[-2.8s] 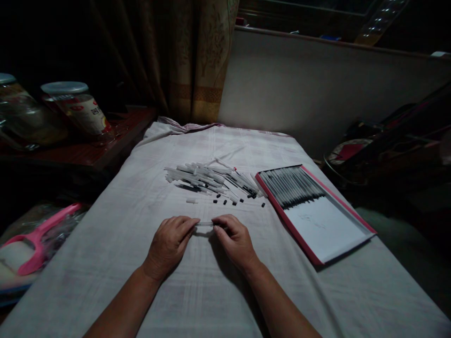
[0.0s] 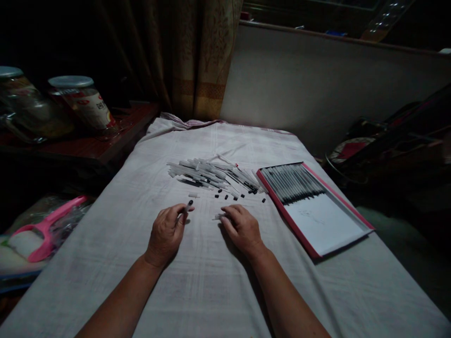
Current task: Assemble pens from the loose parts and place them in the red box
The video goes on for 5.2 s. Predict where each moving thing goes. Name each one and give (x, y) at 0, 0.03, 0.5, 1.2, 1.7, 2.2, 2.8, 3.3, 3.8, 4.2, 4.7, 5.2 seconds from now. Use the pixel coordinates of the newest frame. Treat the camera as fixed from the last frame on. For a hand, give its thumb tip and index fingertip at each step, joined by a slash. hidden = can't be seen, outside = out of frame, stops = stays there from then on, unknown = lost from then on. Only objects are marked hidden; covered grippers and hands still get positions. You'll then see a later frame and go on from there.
translucent pen barrel: (185, 210) (185, 210) (197, 215) (167, 201) (173, 206) (182, 210) (187, 212) (194, 212) (220, 209) (286, 159) (311, 173) (309, 176)
clear pen cap: (218, 218) (218, 218) (218, 216) (219, 214) (207, 220) (205, 220) (206, 223) (222, 212) (240, 200) (287, 147) hidden hidden
small black end plug: (190, 203) (190, 203) (210, 214) (155, 186) (153, 197) (162, 201) (168, 203) (173, 206) hidden hidden hidden hidden
left hand: (185, 215)/(189, 208) (184, 214)/(188, 208) (193, 220)/(197, 214) (175, 203)/(170, 201) (181, 204)/(175, 205) (190, 210)/(182, 209) (197, 212)/(187, 214) (193, 209)/(188, 206) (203, 217)/(198, 221) (198, 213)/(197, 210) stops
right hand: (224, 217)/(221, 212) (223, 218)/(220, 210) (214, 216)/(206, 212) (220, 217)/(218, 208) (209, 225)/(205, 222) (207, 225)/(202, 220) (207, 226)/(202, 228) (216, 220)/(210, 217) (221, 208)/(221, 204) (276, 171)/(272, 169) (311, 176)/(310, 173) (307, 176)/(306, 175)

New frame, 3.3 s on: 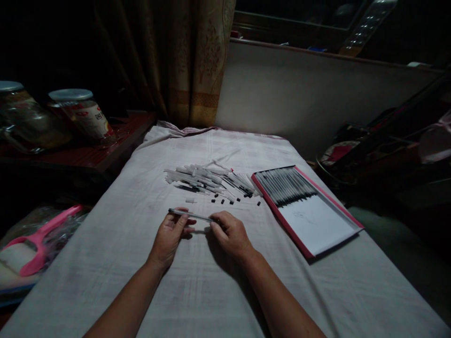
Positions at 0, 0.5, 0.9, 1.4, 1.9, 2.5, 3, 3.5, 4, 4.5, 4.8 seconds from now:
translucent pen barrel: (191, 216) (216, 212) (275, 163) (302, 175) (301, 178) (304, 179) (304, 179) (304, 179) (304, 179) hidden hidden
translucent pen barrel: hidden hidden hidden hidden hidden hidden (216, 181) (208, 206) (198, 219) (195, 217) (194, 217)
clear pen cap: (219, 216) (235, 203) (277, 152) hidden hidden hidden hidden hidden hidden hidden hidden
left hand: (190, 214)/(186, 211) (200, 222)/(195, 225) (195, 218)/(195, 215) (195, 216)/(192, 216) (195, 217)/(193, 217) (193, 215)/(193, 216) (194, 217)/(194, 217) (194, 219)/(196, 214) (197, 224)/(200, 219) (194, 222)/(197, 217) (193, 221)/(197, 217)
right hand: (213, 224)/(207, 222) (218, 212)/(217, 208) (268, 175)/(265, 173) (303, 179)/(302, 176) (299, 178)/(298, 178) (229, 178)/(228, 179) (220, 184)/(222, 185) (221, 213)/(218, 213) (221, 204)/(217, 203) (228, 196)/(228, 192) (235, 189)/(234, 187)

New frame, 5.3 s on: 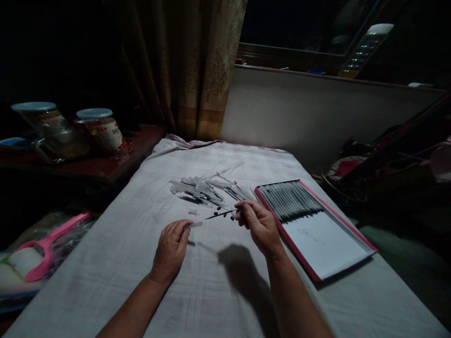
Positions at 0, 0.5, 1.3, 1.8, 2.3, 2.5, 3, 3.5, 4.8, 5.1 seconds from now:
translucent pen barrel: (189, 226) (195, 227) (198, 229) (200, 228) (200, 228) (199, 229) (200, 230) (200, 231) (206, 234) (216, 241)
black ink refill: (223, 214) (209, 224) hidden hidden hidden hidden hidden hidden hidden hidden
small black end plug: hidden hidden (222, 220) (214, 225) (213, 225) (212, 226) (213, 227) (213, 228) (217, 233) hidden
left hand: (188, 229)/(192, 224) (191, 232)/(195, 227) (195, 234)/(200, 227) (195, 234)/(200, 227) (195, 235)/(200, 227) (196, 236)/(201, 227) (196, 236)/(202, 228) (197, 237)/(202, 229) (200, 239)/(205, 233) (206, 242)/(211, 234)
right hand: (241, 205)/(235, 208) (211, 230)/(205, 221) (224, 220)/(220, 216) (213, 227)/(212, 223) (215, 227)/(211, 225) (214, 228)/(209, 226) (213, 230)/(211, 230) (214, 229)/(214, 234) (218, 236)/(218, 246) (222, 244)/(218, 243)

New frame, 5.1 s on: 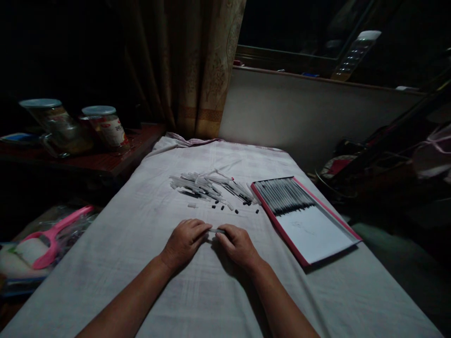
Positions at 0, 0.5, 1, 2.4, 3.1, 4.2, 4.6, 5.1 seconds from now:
translucent pen barrel: (214, 230) (234, 217) (223, 226) (220, 230) (293, 197) (299, 186) stops
clear pen cap: (192, 206) (190, 208) (201, 224) (206, 231) hidden hidden hidden hidden
left hand: (205, 231)/(210, 224) (191, 208)/(191, 206) (200, 225)/(202, 221) (205, 233)/(208, 230) (198, 218)/(196, 206) (199, 219)/(200, 212) (199, 216)/(201, 220) (198, 216)/(201, 219)
right hand: (219, 233)/(215, 232) (242, 226)/(236, 225) (241, 232)/(234, 231) (232, 235)/(225, 237) (287, 199)/(283, 197) (296, 184)/(294, 183) (230, 190)/(228, 192) (229, 199)/(228, 201)

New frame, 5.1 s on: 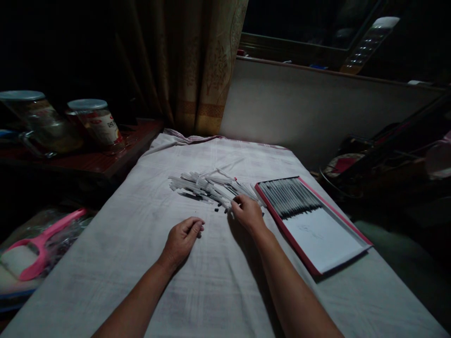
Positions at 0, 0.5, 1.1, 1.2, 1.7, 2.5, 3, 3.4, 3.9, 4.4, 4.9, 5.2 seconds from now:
translucent pen barrel: (221, 199) (208, 221) (193, 170) (198, 172) (202, 194) (212, 179) hidden hidden hidden hidden hidden (162, 208)
pile of loose pen parts: (206, 189) (206, 189) (207, 187) (206, 190) (211, 210) (211, 214) (215, 214) (211, 213) (213, 219) stops
left hand: (200, 223)/(203, 224) (196, 221)/(198, 218) (192, 171)/(192, 175) (196, 173)/(196, 178) (198, 196)/(199, 201) (211, 181)/(209, 185) (194, 211)/(196, 214) (209, 231)/(211, 230) (208, 245)/(212, 241) (200, 240)/(204, 232) (189, 234)/(192, 227) (162, 212)/(164, 207)
right hand: (232, 202)/(231, 203) (223, 211)/(219, 211) (223, 179)/(224, 177) (221, 182)/(221, 180) (219, 209)/(216, 203) (234, 194)/(239, 192) (240, 196)/(242, 191) (231, 208)/(227, 202) (270, 219)/(261, 213) (264, 230)/(258, 227) (253, 228)/(251, 225) (257, 226)/(255, 225)

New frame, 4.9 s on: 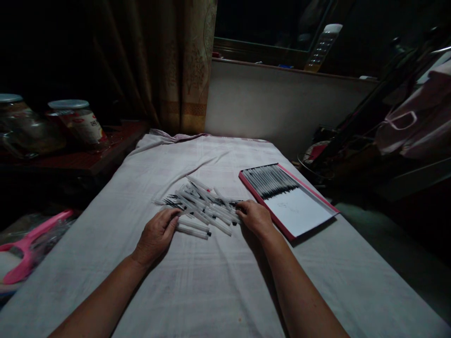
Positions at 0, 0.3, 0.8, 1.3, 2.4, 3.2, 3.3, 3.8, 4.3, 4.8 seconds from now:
translucent pen barrel: hidden (151, 200) (159, 169) (153, 165) (186, 228) (192, 230) (188, 227) (189, 229) (193, 231) (195, 236)
black ink refill: hidden hidden hidden hidden (219, 215) (208, 227) hidden hidden hidden hidden
left hand: (177, 218)/(181, 212) (151, 203)/(153, 199) (160, 171)/(157, 171) (154, 168)/(151, 168) (185, 233)/(189, 230) (188, 236)/(191, 229) (186, 235)/(189, 227) (186, 235)/(191, 227) (188, 239)/(194, 229) (189, 241)/(195, 234)
right hand: (238, 210)/(237, 208) (242, 208)/(241, 208) (243, 208)/(239, 209) (246, 207)/(243, 207) (243, 202)/(242, 207) (215, 226)/(209, 221) (214, 230)/(208, 224) (211, 232)/(205, 228) (206, 230)/(204, 228) (207, 232)/(207, 242)

